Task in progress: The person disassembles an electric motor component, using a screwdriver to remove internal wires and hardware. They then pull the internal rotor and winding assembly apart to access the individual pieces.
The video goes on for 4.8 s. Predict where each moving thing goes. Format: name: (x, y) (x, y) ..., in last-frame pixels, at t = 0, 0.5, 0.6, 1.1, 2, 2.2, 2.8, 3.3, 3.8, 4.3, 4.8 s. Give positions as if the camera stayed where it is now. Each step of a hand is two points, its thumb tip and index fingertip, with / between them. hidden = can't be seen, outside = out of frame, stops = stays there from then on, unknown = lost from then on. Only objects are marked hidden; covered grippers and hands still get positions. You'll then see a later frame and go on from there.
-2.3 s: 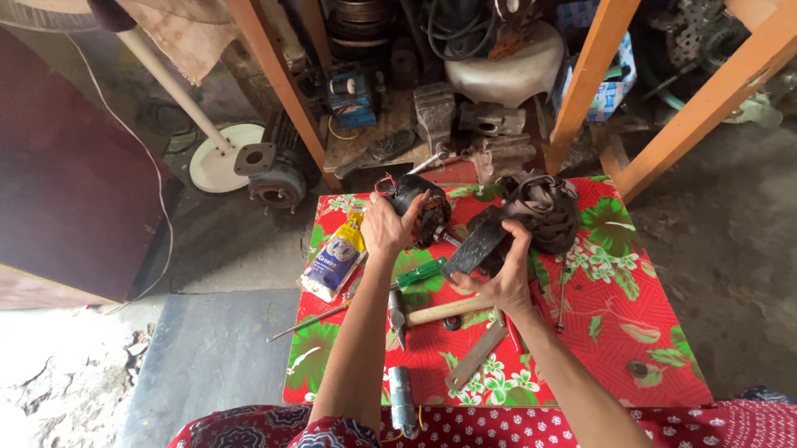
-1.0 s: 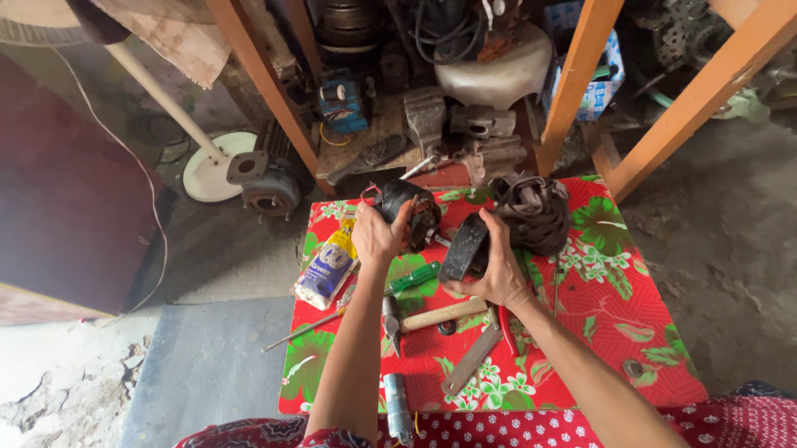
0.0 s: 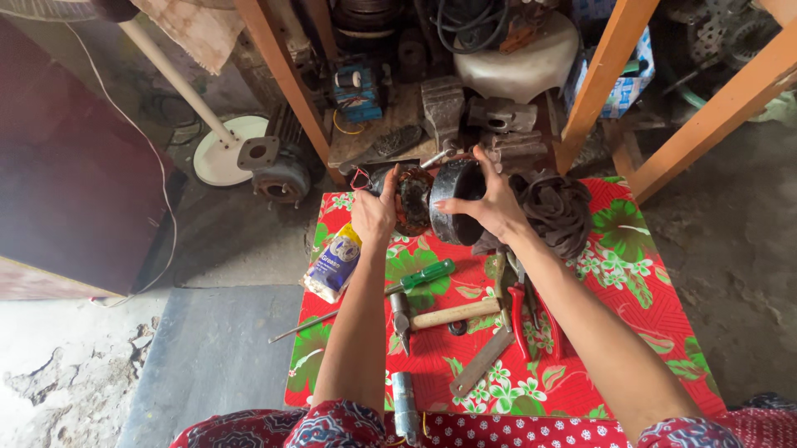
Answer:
black round motor end cap: (456, 202) (439, 193) (439, 196) (431, 192) (436, 214) (445, 220) (444, 233) (427, 236) (428, 233) (434, 234) (431, 238)
dark brown rag: (553, 213) (553, 213) (553, 213) (553, 213) (553, 213) (553, 213) (553, 213) (553, 213) (553, 213) (534, 221) (540, 215)
left hand: (396, 170)/(376, 204) (384, 169)/(366, 200) (383, 170)/(364, 200) (381, 172)/(361, 200) (412, 177)/(378, 196) (423, 182)/(381, 194) (429, 191)/(386, 196) (426, 193)/(384, 196) (418, 199)/(379, 199) (418, 209)/(383, 195) (416, 210)/(382, 198)
right hand: (441, 208)/(478, 144) (429, 239)/(459, 147) (428, 239)/(458, 149) (415, 225)/(461, 150) (444, 228)/(484, 172) (450, 243)/(488, 190) (432, 269)/(467, 196) (425, 270)/(442, 200) (420, 271)/(453, 197) (510, 203)/(518, 190) (543, 197)/(540, 182)

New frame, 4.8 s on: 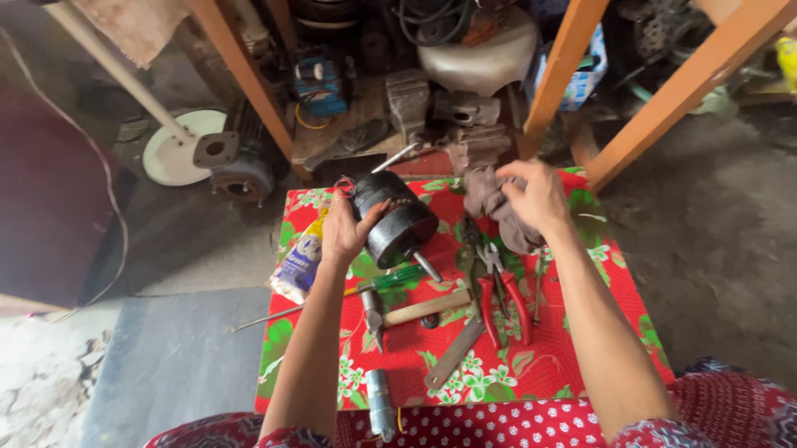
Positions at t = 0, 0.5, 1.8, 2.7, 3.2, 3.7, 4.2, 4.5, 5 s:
black round motor end cap: (401, 234) (402, 236) (396, 238) (384, 247) (381, 242) stops
dark brown rag: (504, 208) (513, 230) stops
long thin metal bolt: (538, 290) (538, 290) (528, 280) (437, 176) (429, 162) (427, 165) (424, 167) (425, 171) (437, 180)
left hand: (384, 206)/(351, 196) (386, 207)/(360, 191) (381, 206)/(357, 186) (379, 220)/(372, 188) (378, 217)/(382, 184) stops
right hand: (507, 189)/(504, 176) (492, 217)/(499, 205) (546, 306)/(552, 297) (461, 175)/(453, 175) (448, 163)/(438, 161) (448, 164)/(438, 162) (442, 163)/(434, 161) (445, 168)/(438, 164) (458, 179)/(450, 177)

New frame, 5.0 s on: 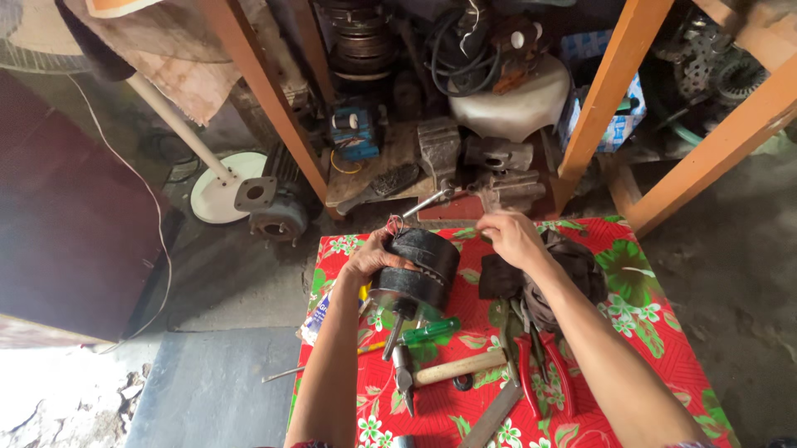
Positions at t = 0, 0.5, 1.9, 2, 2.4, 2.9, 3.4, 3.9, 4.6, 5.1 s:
black motor body with windings: (422, 255) (425, 267) (429, 266) (431, 267) (427, 273) (426, 279) (426, 279) (423, 281) (426, 272) (420, 262)
black round motor end cap: (408, 290) (402, 303) (405, 301) (403, 303) (391, 302) (388, 301) (391, 300) (391, 304) (390, 292) (383, 279)
long thin metal bolt: (466, 236) (472, 337) (489, 335) (489, 335) (463, 285) (464, 278) (465, 270) (470, 279) (479, 297) (486, 311)
left hand: (409, 270)/(414, 236) (416, 284)/(421, 249) (418, 227)/(408, 236) (422, 228)/(410, 237) (422, 238)/(413, 237) (425, 239)/(418, 235) (430, 237)/(420, 238) (424, 238)/(412, 239) (430, 224)/(415, 228) (428, 217)/(416, 219)
right hand: (488, 228)/(480, 226) (501, 325)/(500, 329) (466, 279)/(475, 272) (460, 270)/(458, 254) (457, 303)/(459, 296) (493, 298)/(491, 299) (478, 272)/(476, 268) (484, 283)/(481, 275) (458, 307)/(473, 287) (414, 335)/(425, 302)

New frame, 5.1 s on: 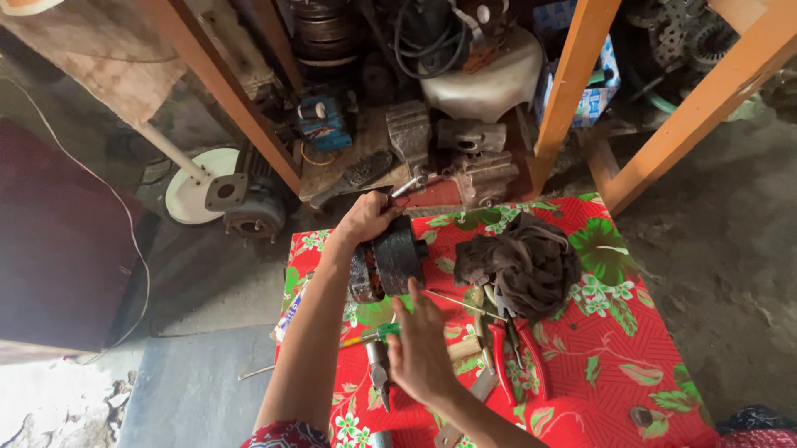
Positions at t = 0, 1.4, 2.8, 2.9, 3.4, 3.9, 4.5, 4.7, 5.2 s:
black motor body with windings: (397, 255) (393, 259) (401, 268) (400, 267) (390, 270) (393, 271) (396, 273) stops
black round motor end cap: (360, 275) (355, 278) (359, 289) (357, 288) (349, 288) (350, 289) (356, 291) stops
long thin metal bolt: (461, 304) (441, 276) (477, 313) (480, 316) (480, 316) (456, 277) (446, 260) stops
left hand: (402, 209)/(391, 211) (397, 211)/(384, 216) (406, 224)/(399, 224) (402, 223)/(393, 226) (393, 224)/(392, 221) (393, 227)/(391, 225) (403, 226)/(397, 226) stops
right hand: (389, 332)/(398, 299) (473, 283)/(466, 278) (432, 303)/(443, 280) (413, 305)/(427, 266) (420, 322)/(422, 288) (478, 292)/(467, 279) (462, 267)/(458, 255) stops

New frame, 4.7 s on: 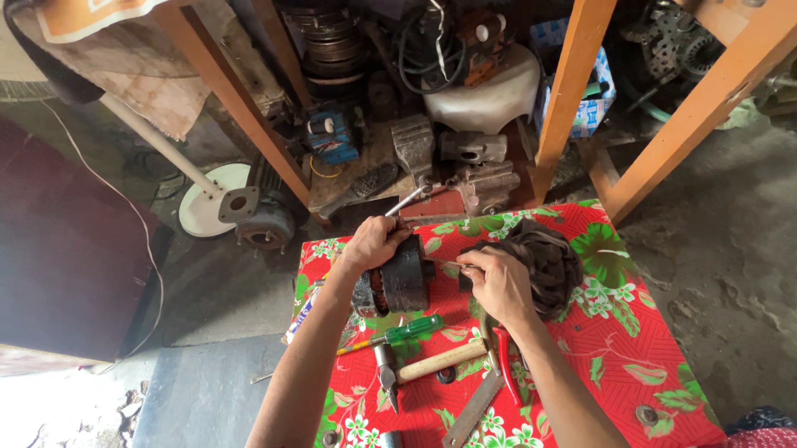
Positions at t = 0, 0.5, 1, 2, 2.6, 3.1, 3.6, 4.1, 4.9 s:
black round motor end cap: (365, 294) (366, 295) (365, 297) (370, 275) stops
long thin metal bolt: (450, 260) (447, 261) (439, 260) (434, 260) (427, 259) (437, 254) (430, 255) (433, 248) (432, 256)
left hand: (409, 231)/(400, 234) (412, 235)/(405, 235) (413, 238)/(410, 233) (400, 302)/(354, 246) (397, 300)/(356, 254) (397, 295)/(359, 254) (395, 294)/(356, 253) (395, 291)/(349, 249) (441, 290)/(387, 279)
right hand: (467, 268)/(462, 257) (466, 268)/(462, 258) (460, 259)/(451, 253) (448, 261)/(439, 252) (441, 259)/(434, 250) (446, 256)/(444, 234) (445, 251)/(446, 245) (454, 245)/(453, 240) (448, 251)/(452, 243)

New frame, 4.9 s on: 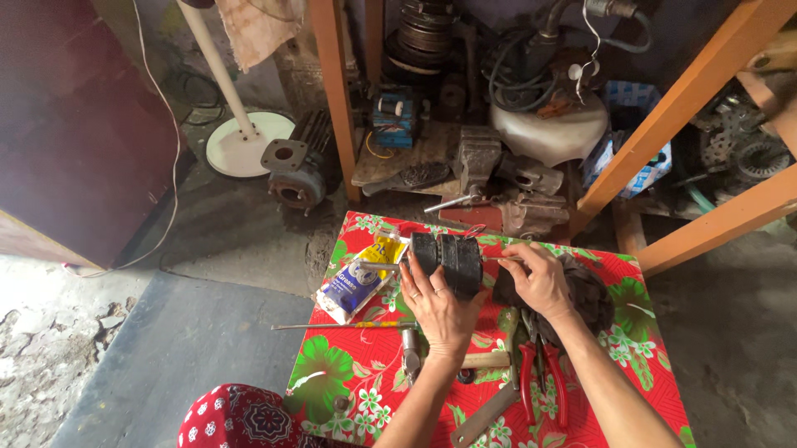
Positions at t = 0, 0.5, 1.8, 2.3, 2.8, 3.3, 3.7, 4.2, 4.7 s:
black round motor end cap: (423, 254) (421, 251) (426, 247) (427, 246) (426, 247) (430, 247) (420, 283) stops
left hand: (486, 293)/(440, 266) (488, 290)/(439, 263) (478, 281)/(441, 253) (482, 286)/(442, 255) (477, 286)/(438, 257) (462, 305)/(441, 251) (431, 311)/(463, 222) (435, 293)/(452, 232) (435, 298)/(453, 232)
right hand: (502, 259)/(507, 252) (502, 254)/(507, 260) (500, 251)/(503, 247) (498, 250)/(506, 253) (481, 264)/(485, 247) (460, 289)/(487, 228) (463, 311)/(487, 231) (466, 303)/(485, 243) (464, 302)/(484, 244)

